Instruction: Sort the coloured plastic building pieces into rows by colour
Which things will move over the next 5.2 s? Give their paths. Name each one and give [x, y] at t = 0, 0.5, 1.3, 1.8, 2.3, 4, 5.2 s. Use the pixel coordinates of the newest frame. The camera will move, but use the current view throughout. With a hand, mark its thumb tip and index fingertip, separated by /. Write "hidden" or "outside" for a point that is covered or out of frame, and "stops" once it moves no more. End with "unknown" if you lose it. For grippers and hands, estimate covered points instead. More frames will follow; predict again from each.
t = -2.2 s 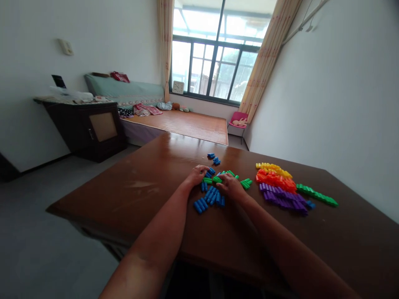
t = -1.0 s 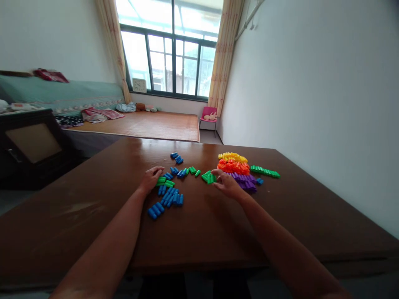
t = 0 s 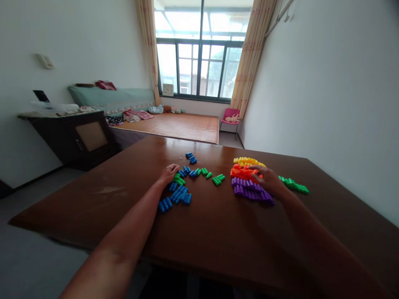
green building piece: [216, 181] [213, 184] [211, 185] [212, 185] [214, 187] [300, 192] hidden
green building piece: [221, 177] [221, 177] [221, 177] [221, 177] [221, 177] [221, 177] [234, 178]
right hand: [254, 175]/[249, 169] [212, 185]/[210, 182] [209, 189]/[210, 182] [210, 189]/[211, 183] [212, 190]/[213, 183] [285, 174]/[285, 173] [234, 182]/[233, 172]

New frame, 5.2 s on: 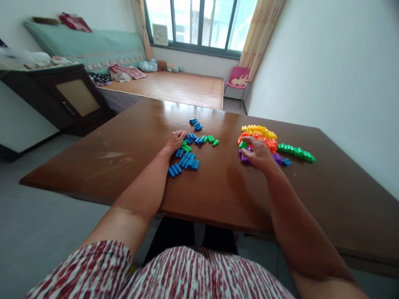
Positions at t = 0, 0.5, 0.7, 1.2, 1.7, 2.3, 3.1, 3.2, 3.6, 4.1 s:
green building piece: [243, 145] [321, 156] [314, 156] stops
small green building piece: [216, 143] [216, 143] [216, 143] [216, 143] [213, 145] [302, 154] [294, 155] [293, 155] [289, 156] [289, 156]
blue building piece: [287, 162] [287, 162] [287, 162] [287, 162] [287, 162] [287, 162] [285, 162] [284, 163] [288, 168] [287, 171]
right hand: [242, 149]/[241, 140] [318, 158]/[320, 152] [313, 161]/[314, 151] [301, 139]/[299, 129] [216, 146]/[213, 145] [300, 148]/[300, 148] [279, 164]/[277, 161] [280, 166]/[279, 162] [286, 172]/[284, 165] [238, 146]/[236, 143]

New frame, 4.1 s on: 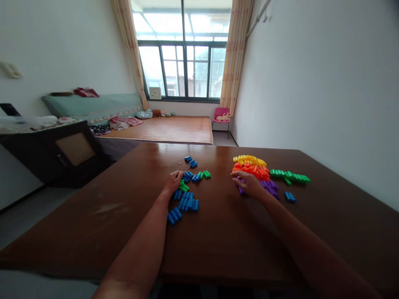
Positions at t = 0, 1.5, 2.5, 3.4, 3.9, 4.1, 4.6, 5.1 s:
green building piece: [207, 174] [287, 179] [290, 182] stops
green building piece: [182, 183] [182, 183] [186, 184] [303, 187] [298, 183] stops
green building piece: hidden [193, 186] [193, 186] [193, 186] [193, 186] [193, 186] [193, 186] [201, 189]
left hand: [182, 172]/[185, 175] [182, 171]/[183, 174] [175, 166]/[180, 170] [179, 167]/[181, 171] stops
right hand: [235, 178]/[232, 175] [290, 178]/[292, 180] [185, 188]/[183, 182] [309, 192]/[303, 183] [299, 187]/[295, 179] [300, 186]/[295, 179] [246, 182]/[240, 176] [203, 191]/[197, 190]

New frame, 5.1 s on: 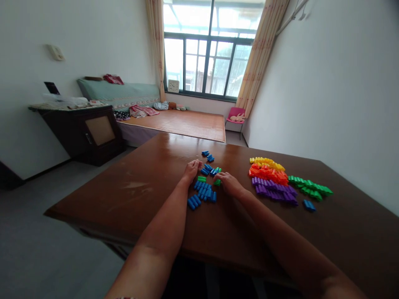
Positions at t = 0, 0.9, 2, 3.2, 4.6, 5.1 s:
green building piece: [218, 182] [252, 185] [248, 190] [330, 199] stops
right hand: [220, 184]/[214, 182] [271, 177]/[269, 175] [252, 189]/[244, 182] [329, 196]/[334, 198] [269, 166]/[263, 163] [263, 166]/[259, 165]

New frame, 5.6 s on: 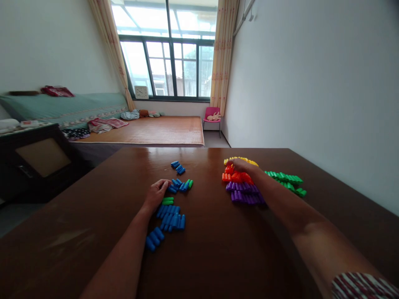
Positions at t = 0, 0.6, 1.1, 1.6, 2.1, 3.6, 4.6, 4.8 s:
green building piece: [168, 201] [168, 201] [168, 201] [168, 201] [168, 201] [242, 178] [300, 188] [303, 185]
right hand: [231, 168]/[226, 166] [252, 170]/[245, 169] [250, 169]/[242, 168] [248, 180]/[239, 179] [180, 203]/[171, 201] [239, 182]/[234, 171] [298, 193]/[300, 187] [306, 190]/[303, 183]

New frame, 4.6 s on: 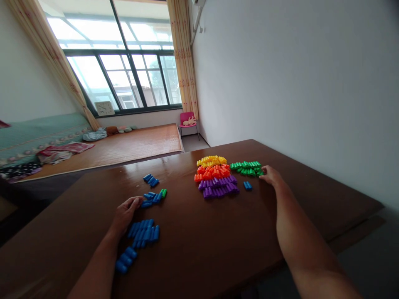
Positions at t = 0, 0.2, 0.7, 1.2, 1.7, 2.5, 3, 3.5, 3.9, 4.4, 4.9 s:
green building piece: [164, 193] [164, 193] [164, 193] [165, 195] [185, 188] [217, 162] [251, 167] hidden hidden hidden hidden
blue building piece: [158, 198] [158, 198] [158, 198] [159, 200] [179, 196] hidden hidden hidden hidden hidden hidden
blue building piece: hidden hidden [147, 206] [147, 206] [147, 206] [149, 202] [145, 204] [155, 209] [168, 210] [169, 213] [197, 200]
blue building piece: hidden hidden hidden hidden hidden hidden [155, 236] [155, 236] [155, 236] [155, 236] [158, 226]
left hand: [141, 198]/[143, 199] [142, 198]/[143, 199] [140, 199]/[145, 200] [141, 200]/[146, 201] [141, 198]/[145, 198] [149, 199]/[152, 196] [139, 200]/[140, 196] [149, 206]/[151, 203] [156, 215]/[161, 211] [147, 220]/[151, 216] [155, 239]/[163, 227]
right hand: [261, 176]/[262, 171] [266, 172]/[262, 167] [231, 173]/[225, 168] [166, 200]/[162, 194] [186, 194]/[182, 183] [217, 168]/[218, 159] [253, 170]/[252, 162] [210, 179]/[202, 173] [170, 218]/[168, 202] [170, 222]/[166, 211] [201, 207]/[193, 196]

